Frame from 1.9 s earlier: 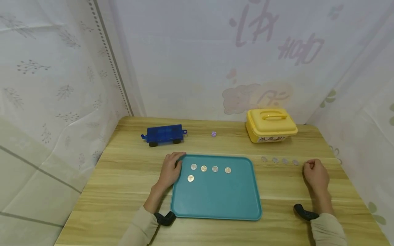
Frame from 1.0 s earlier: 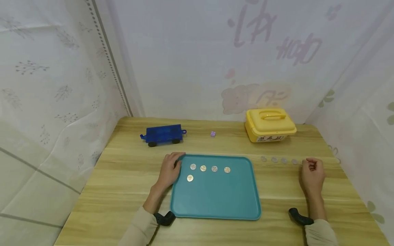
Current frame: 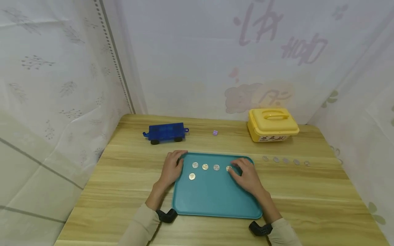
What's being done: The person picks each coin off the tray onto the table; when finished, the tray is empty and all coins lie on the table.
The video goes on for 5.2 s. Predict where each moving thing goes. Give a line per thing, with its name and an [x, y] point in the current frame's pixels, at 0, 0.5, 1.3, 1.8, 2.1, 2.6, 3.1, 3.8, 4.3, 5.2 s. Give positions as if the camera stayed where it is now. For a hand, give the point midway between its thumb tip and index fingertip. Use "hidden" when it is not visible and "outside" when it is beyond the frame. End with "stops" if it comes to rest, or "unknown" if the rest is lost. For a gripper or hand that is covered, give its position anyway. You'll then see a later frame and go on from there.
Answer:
gold coin: [228, 168] [229, 168] [228, 168] [230, 167] [244, 162] [265, 169] hidden hidden hidden [267, 170]
right hand: [226, 168] [225, 170] [221, 171] [223, 170] [239, 164] [260, 169] [261, 170] [262, 168] [245, 168] [211, 168]

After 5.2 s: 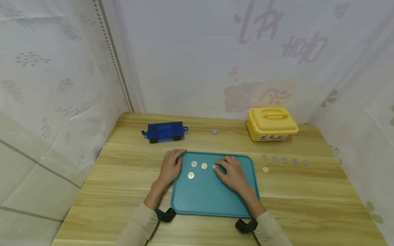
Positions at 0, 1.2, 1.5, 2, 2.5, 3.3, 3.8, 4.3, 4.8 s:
silver coin: [215, 167] [216, 168] [216, 167] [227, 162] [256, 163] [274, 169] stops
right hand: [210, 167] [209, 169] [210, 170] [221, 163] [250, 162] [270, 169] [270, 171] [271, 171] [274, 167]

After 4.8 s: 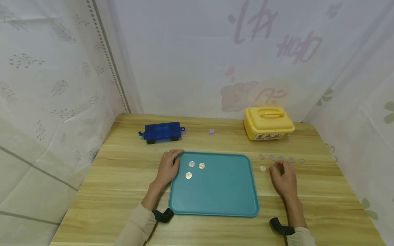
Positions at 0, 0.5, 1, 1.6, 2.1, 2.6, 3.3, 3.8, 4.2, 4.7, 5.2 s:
gold coin: [202, 165] [202, 165] [202, 165] [202, 166] [201, 165] [202, 166] [232, 156] [272, 161] [282, 168] stops
right hand: [271, 166] [246, 164] [212, 167] [196, 168] [195, 167] [195, 168] [226, 157] [268, 162] [280, 167] stops

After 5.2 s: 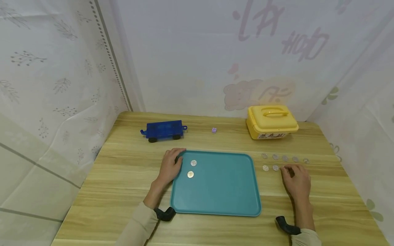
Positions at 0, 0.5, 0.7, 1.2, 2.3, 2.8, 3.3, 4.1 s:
gold coin: [190, 174] [190, 174] [190, 174] [190, 174] [191, 173] [192, 173] [201, 172] [276, 166]
right hand: [282, 169] [281, 166] [266, 166] [224, 169] [186, 175] [184, 174] [194, 173] [273, 167]

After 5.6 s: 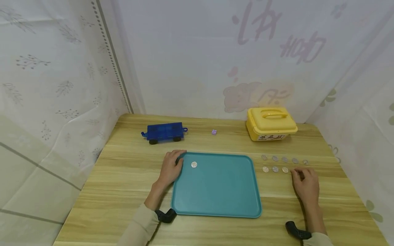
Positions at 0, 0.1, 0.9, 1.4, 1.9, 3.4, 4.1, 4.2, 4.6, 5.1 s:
silver coin: [194, 165] [194, 165] [194, 165] [194, 165] [194, 165] [307, 172] stops
right hand: [292, 172] [293, 172] [245, 164] [199, 165] [189, 166] [308, 171] [303, 171] [295, 170] [254, 164] [246, 163]

